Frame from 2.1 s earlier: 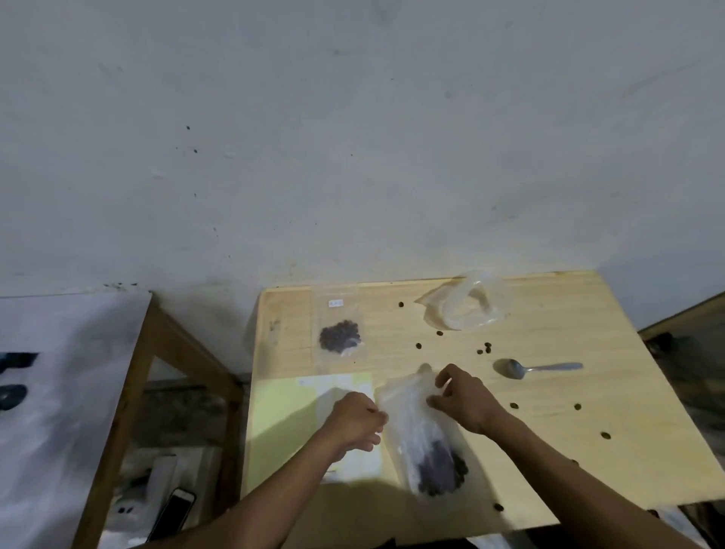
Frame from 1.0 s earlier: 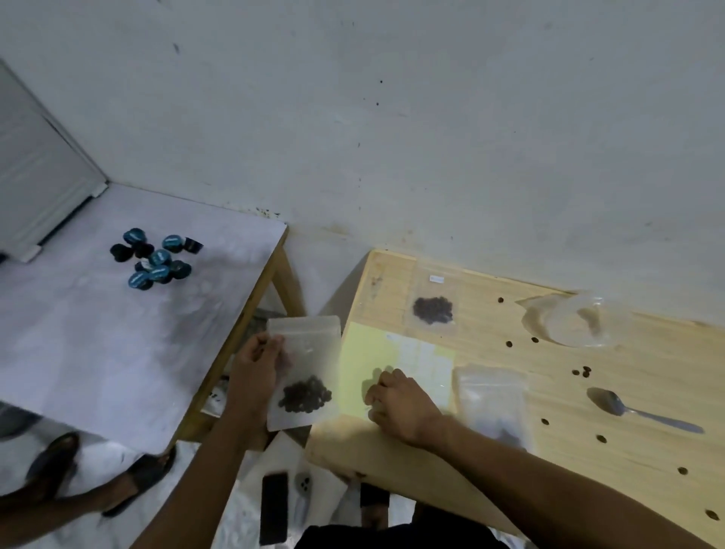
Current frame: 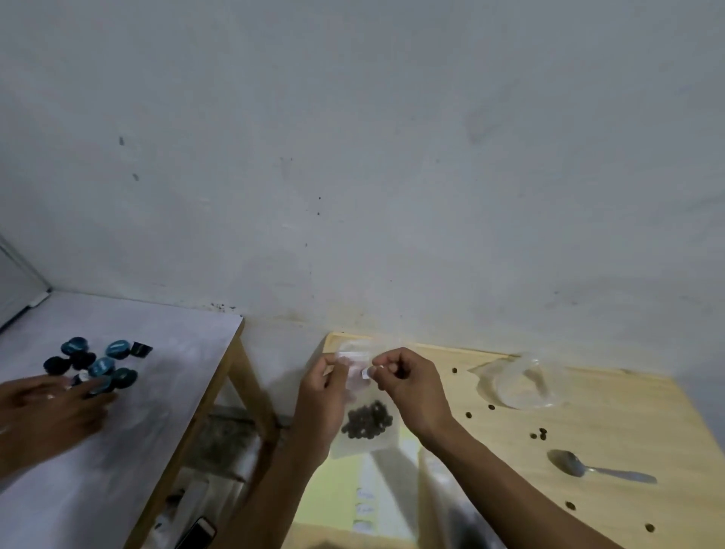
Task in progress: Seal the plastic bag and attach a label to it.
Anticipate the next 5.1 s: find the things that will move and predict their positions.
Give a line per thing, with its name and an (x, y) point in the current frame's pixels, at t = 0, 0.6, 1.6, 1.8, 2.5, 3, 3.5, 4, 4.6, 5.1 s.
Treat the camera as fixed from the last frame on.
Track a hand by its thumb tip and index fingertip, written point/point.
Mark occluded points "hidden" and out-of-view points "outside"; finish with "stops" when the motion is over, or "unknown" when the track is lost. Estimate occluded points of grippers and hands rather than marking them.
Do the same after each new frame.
clear zip bag of coffee beans: (365, 404) (370, 393) (398, 384) (393, 377) (394, 369) stops
clear zip bag of coffee beans: (457, 504) (457, 504) (457, 504) (457, 504) (457, 504) (469, 508) (361, 451) (292, 467) (331, 430) (370, 404)
small white label: (367, 372) (368, 368) (395, 360) (392, 354) stops
small white label: (366, 494) (366, 494) (366, 494) (366, 494) (366, 494) hidden hidden hidden (374, 405) (371, 374)
left hand: (342, 361)/(352, 362) (364, 364)/(365, 360) (383, 397)/(375, 376) (391, 383)/(370, 369) (405, 435)/(405, 444) (436, 468)/(432, 470) (341, 404)/(348, 410) (269, 425)/(276, 431) (313, 391)/(318, 397) (356, 357)/(365, 360)
right hand: (371, 371)/(374, 370) (372, 364)/(400, 356) (420, 405)/(423, 379) (414, 394)/(416, 371) (478, 426)/(482, 415) (485, 462)/(497, 474) (412, 419)/(401, 431) (364, 519)/(357, 509) (382, 398)/(378, 404) (376, 371)/(387, 365)

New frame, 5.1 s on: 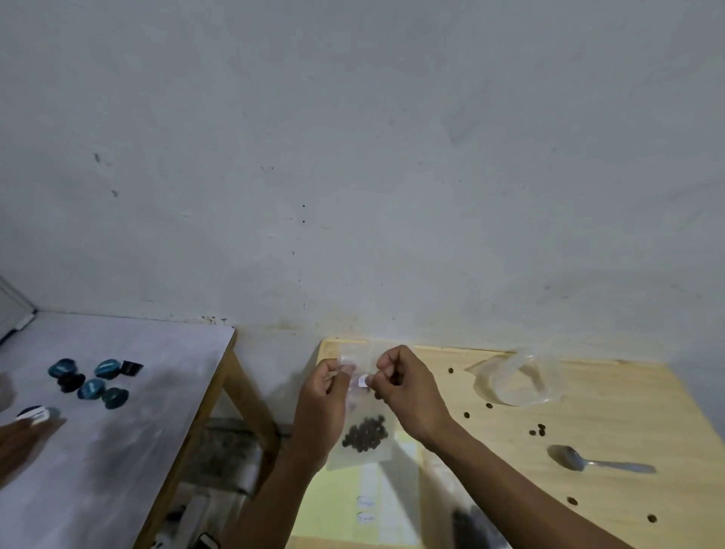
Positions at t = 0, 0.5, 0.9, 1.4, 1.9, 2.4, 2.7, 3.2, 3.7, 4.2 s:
clear zip bag of coffee beans: (364, 413) (364, 409) (370, 405) (397, 400) (391, 376) stops
clear zip bag of coffee beans: (462, 509) (462, 509) (462, 509) (462, 509) (462, 509) (462, 509) (468, 512) (435, 486) (293, 458) (302, 467)
small white label: (365, 381) (361, 381) (367, 375) (394, 375) (388, 359) stops
left hand: (348, 366)/(356, 368) (358, 372)/(359, 365) (352, 370)/(360, 363) (382, 405)/(374, 383) (381, 380)/(372, 364) (391, 424)/(393, 423) (441, 477)/(435, 473) (406, 437)/(412, 447) (269, 422)/(278, 429) (276, 428)/(285, 435)
right hand: (369, 378)/(380, 371) (363, 378)/(394, 349) (376, 393)/(391, 370) (413, 412)/(419, 386) (401, 402)/(405, 389) (467, 428)/(470, 414) (482, 479)/(490, 476) (453, 434)/(463, 447) (378, 487)/(374, 496) (373, 473)/(375, 485)

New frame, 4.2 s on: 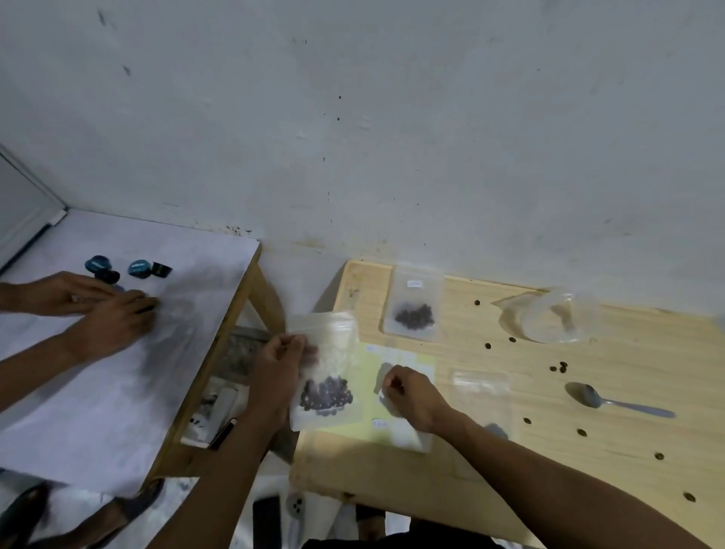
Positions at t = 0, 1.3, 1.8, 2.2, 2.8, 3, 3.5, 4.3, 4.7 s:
clear zip bag of coffee beans: (324, 374) (401, 327) (404, 323) (418, 310) (415, 302) stops
clear zip bag of coffee beans: (483, 413) (483, 413) (483, 413) (483, 413) (483, 413) (483, 413) (486, 416) (342, 364) (315, 383)
small white label: hidden (399, 296) (403, 297) (420, 290) (417, 281) stops
small white label: (381, 424) (381, 424) (381, 424) (381, 424) (381, 424) (381, 424) (381, 424) (381, 424) (388, 380)
left hand: (300, 337)/(309, 344) (396, 285)/(402, 280) (396, 292)/(394, 293) (409, 310)/(393, 292) (404, 300)/(384, 286) (401, 310)/(400, 299) (461, 381)/(458, 365) (317, 324)/(323, 328) (289, 345)/(295, 348)
right hand: (390, 386)/(391, 396) (403, 290)/(442, 265) (417, 335)/(422, 317) (436, 321)/(445, 301) (438, 308)/(443, 295) (479, 338)/(488, 323) (503, 391)/(511, 391) (396, 378)/(395, 383) (377, 417)/(378, 418)

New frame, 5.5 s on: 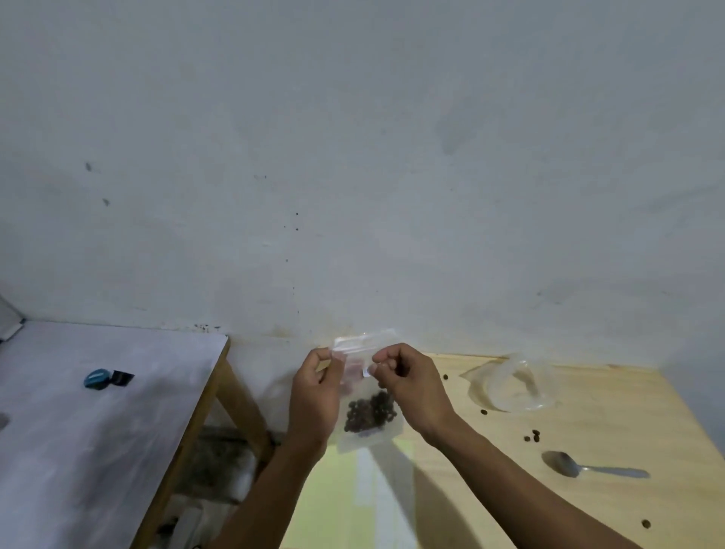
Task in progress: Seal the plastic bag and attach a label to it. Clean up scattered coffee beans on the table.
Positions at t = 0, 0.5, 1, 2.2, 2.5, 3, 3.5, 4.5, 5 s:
clear zip bag of coffee beans: (367, 393) (374, 399) (373, 390) (388, 379) stops
small white label: (368, 369) (375, 365) (372, 367) (389, 357) stops
coffee bean: (462, 421) (462, 421) (462, 421) (462, 421) (462, 421) (469, 419) (477, 417) hidden hidden
coffee bean: (484, 412) (484, 412) (484, 412) (484, 412) (484, 412) hidden hidden (462, 391) hidden
left hand: (338, 352)/(344, 358) (369, 359)/(362, 353) (368, 357)/(370, 353) (379, 380)/(365, 362) (377, 383)/(368, 367) (425, 398)/(429, 378) (471, 460)/(454, 420) (475, 461)/(451, 411) (474, 467)/(450, 410)
right hand: (373, 367)/(375, 365) (379, 361)/(383, 363) (375, 364)/(400, 345) (402, 393)/(404, 377) (399, 392)/(400, 381) (448, 404)/(445, 388) (483, 422)/(474, 415) (463, 394)/(463, 392) (454, 375)/(447, 378)

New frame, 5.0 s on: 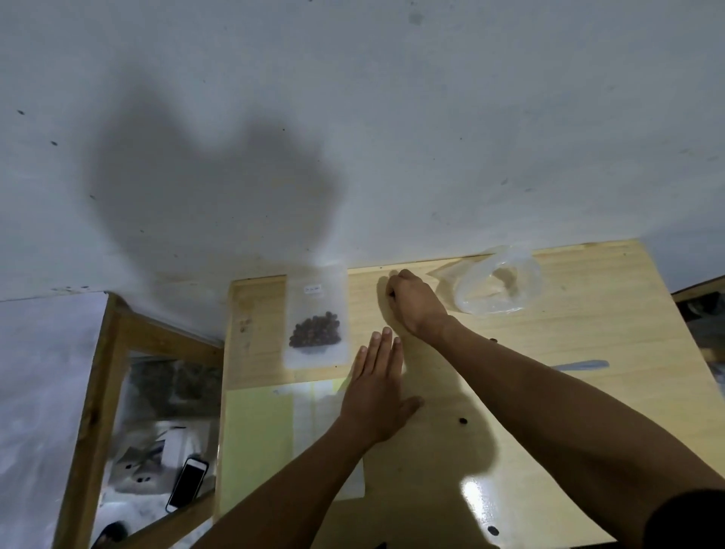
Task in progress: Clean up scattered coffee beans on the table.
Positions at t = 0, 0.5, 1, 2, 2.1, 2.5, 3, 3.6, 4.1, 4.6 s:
coffee bean: hidden hidden (589, 485) (589, 485) (589, 485) (591, 490) (588, 470) hidden hidden hidden
left hand: (423, 394)/(396, 335) (424, 391)/(397, 335) (428, 431)/(408, 374) (465, 448)/(453, 393) (468, 441)/(455, 387) (467, 416)/(453, 367) (467, 419)/(453, 367) (467, 413)/(454, 366) (482, 427)/(472, 379) (498, 451)/(493, 403)
right hand: (399, 292)/(393, 295) (455, 368)/(447, 374) (467, 428)/(464, 426) (503, 539)/(507, 539) (501, 537)/(503, 536) (582, 503)/(592, 511) (586, 481)/(592, 481) (644, 466)/(639, 464) (650, 453)/(641, 454) outside

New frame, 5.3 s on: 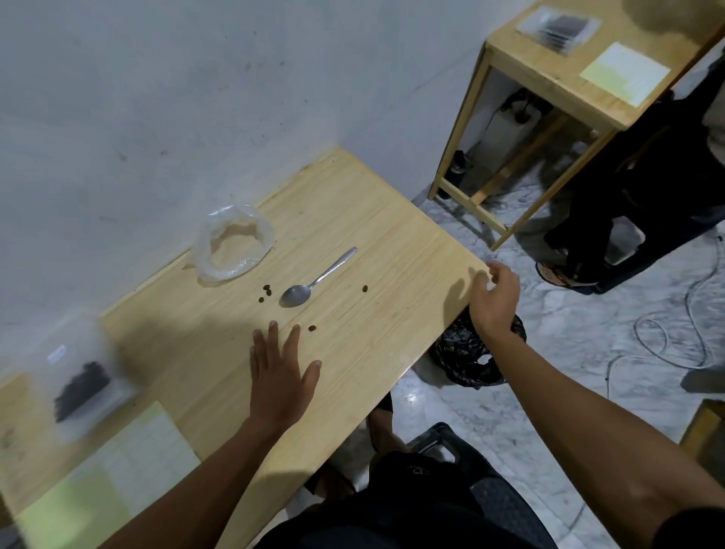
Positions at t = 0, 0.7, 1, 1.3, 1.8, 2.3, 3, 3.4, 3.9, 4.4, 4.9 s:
coffee bean: (365, 289) (358, 281) (334, 292) hidden hidden hidden hidden hidden hidden hidden hidden
small cluster of coffee beans: (265, 293) (265, 293) (265, 293) (265, 293) (265, 293) (257, 287) (264, 269) (368, 252) (520, 312) hidden hidden
left hand: (316, 366)/(295, 330) (262, 372)/(227, 345) (262, 372)/(229, 345) (260, 372)/(227, 345) (259, 373)/(227, 346) (259, 372)/(225, 345) (255, 374)/(226, 344) (336, 366)/(335, 332) (371, 331)/(364, 304) (370, 333)/(364, 298) (343, 354)/(339, 318)
right hand: (483, 270)/(486, 262) (366, 283)/(359, 282) (343, 297)/(335, 295) (310, 324)/(315, 330) (250, 280)/(241, 282) (260, 301)/(260, 297) (257, 271)/(255, 268) (358, 246)/(357, 239) (517, 307)/(520, 310) (529, 296)/(526, 294) (395, 222)/(390, 213)

